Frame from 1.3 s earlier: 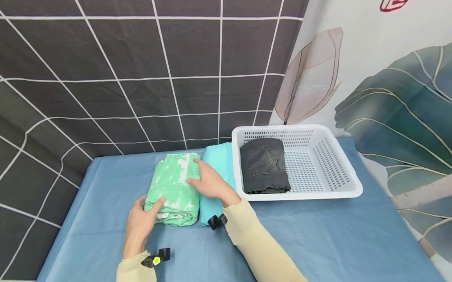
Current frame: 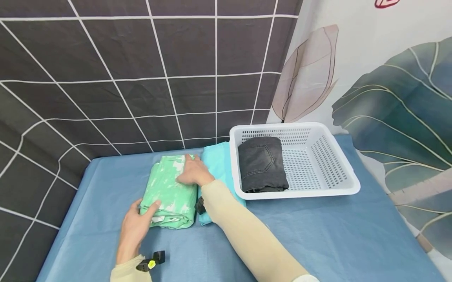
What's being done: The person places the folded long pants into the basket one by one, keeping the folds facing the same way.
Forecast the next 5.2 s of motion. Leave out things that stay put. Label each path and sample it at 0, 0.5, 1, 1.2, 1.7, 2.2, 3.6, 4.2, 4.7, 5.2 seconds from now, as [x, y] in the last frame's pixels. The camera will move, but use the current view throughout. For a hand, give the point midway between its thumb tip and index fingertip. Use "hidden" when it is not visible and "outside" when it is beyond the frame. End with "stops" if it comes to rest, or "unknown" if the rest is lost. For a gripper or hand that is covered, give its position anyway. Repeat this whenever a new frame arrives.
folded green and white tie-dye pants: [171, 192] [170, 192] [169, 191] [168, 192] [166, 193] [165, 192] [173, 186] [181, 186] [188, 185] [197, 182]
left hand: [149, 199] [149, 199] [148, 199] [147, 200] [145, 200] [140, 198] [146, 196] [154, 194] [162, 192] [171, 188]
right hand: [184, 166] [183, 165] [181, 163] [184, 163] [189, 165] [191, 165] [203, 161] [211, 163] [219, 164] [229, 162]

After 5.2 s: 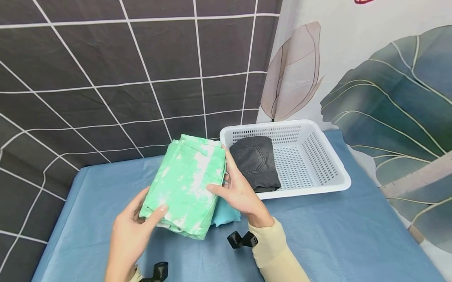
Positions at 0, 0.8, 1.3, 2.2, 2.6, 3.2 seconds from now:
folded green and white tie-dye pants: [186, 186] [202, 179] [213, 177] [228, 170] [236, 163] [248, 162]
left hand: [159, 194] [176, 189] [187, 187] [203, 183] [211, 180] [225, 181]
right hand: [218, 164] [234, 158] [245, 157] [259, 150] [268, 145] [278, 145]

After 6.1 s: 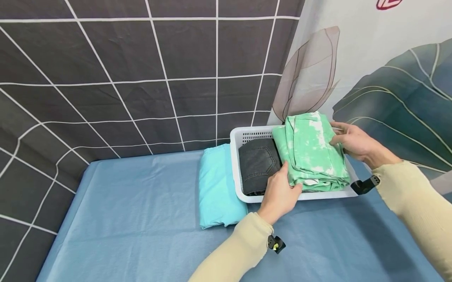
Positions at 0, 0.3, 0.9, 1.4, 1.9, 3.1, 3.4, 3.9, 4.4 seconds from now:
folded green and white tie-dye pants: [311, 153] [313, 154] [316, 154] [315, 156] [313, 158] [308, 161] stops
left hand: [297, 170] [299, 170] [303, 171] [303, 172] [301, 172] [306, 186] [304, 191] [307, 194] [307, 195]
right hand: [335, 130] [335, 130] [339, 132] [335, 133] [321, 140] [315, 150] [312, 153] [310, 156] [311, 157]

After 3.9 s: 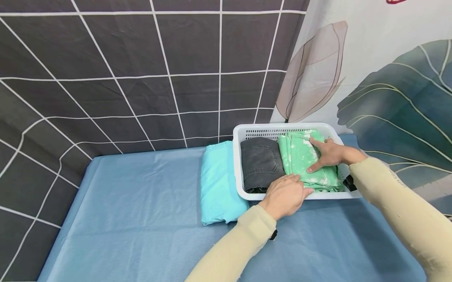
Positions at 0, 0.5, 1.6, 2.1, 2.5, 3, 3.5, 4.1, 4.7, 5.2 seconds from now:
left hand: [310, 193] [310, 193] [306, 193] [274, 185] [234, 183] [201, 186] [192, 191] [193, 185] [203, 171] [209, 158]
right hand: [314, 155] [314, 156] [314, 157] [304, 146] [294, 144] [284, 157] [275, 178] [261, 206] [255, 214] [251, 214]

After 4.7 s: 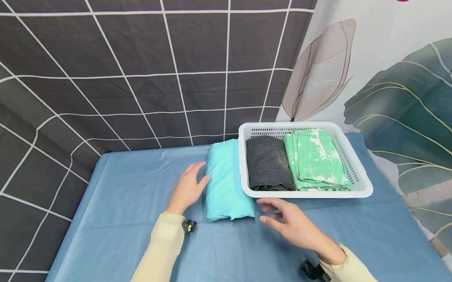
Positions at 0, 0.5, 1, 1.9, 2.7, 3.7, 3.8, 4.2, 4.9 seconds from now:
folded turquoise pants: [227, 180] [227, 180] [227, 180] [227, 183] [226, 187] [226, 192] [226, 192] [227, 195] [226, 197]
left hand: [209, 168] [215, 156] [220, 148] [222, 148] [220, 152] [217, 156] [216, 156] [215, 159] [209, 162]
right hand: [260, 212] [256, 212] [254, 208] [250, 209] [248, 213] [250, 214] stops

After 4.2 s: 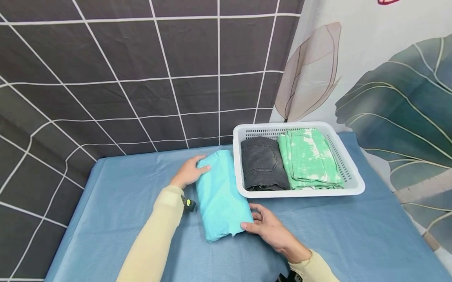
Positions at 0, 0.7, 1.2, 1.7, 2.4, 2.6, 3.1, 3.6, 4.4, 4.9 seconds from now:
folded turquoise pants: [222, 196] [221, 198] [219, 200] [215, 202] [212, 202] [212, 200] [213, 188] [220, 179] [238, 172] [242, 170]
left hand: [210, 161] [204, 164] [198, 166] [190, 167] [180, 167] [178, 167] [172, 166] [176, 167] [192, 168] [198, 168]
right hand: [247, 215] [247, 213] [246, 213] [243, 213] [244, 212] [245, 210] [254, 187] [266, 174] [291, 159] [294, 156]

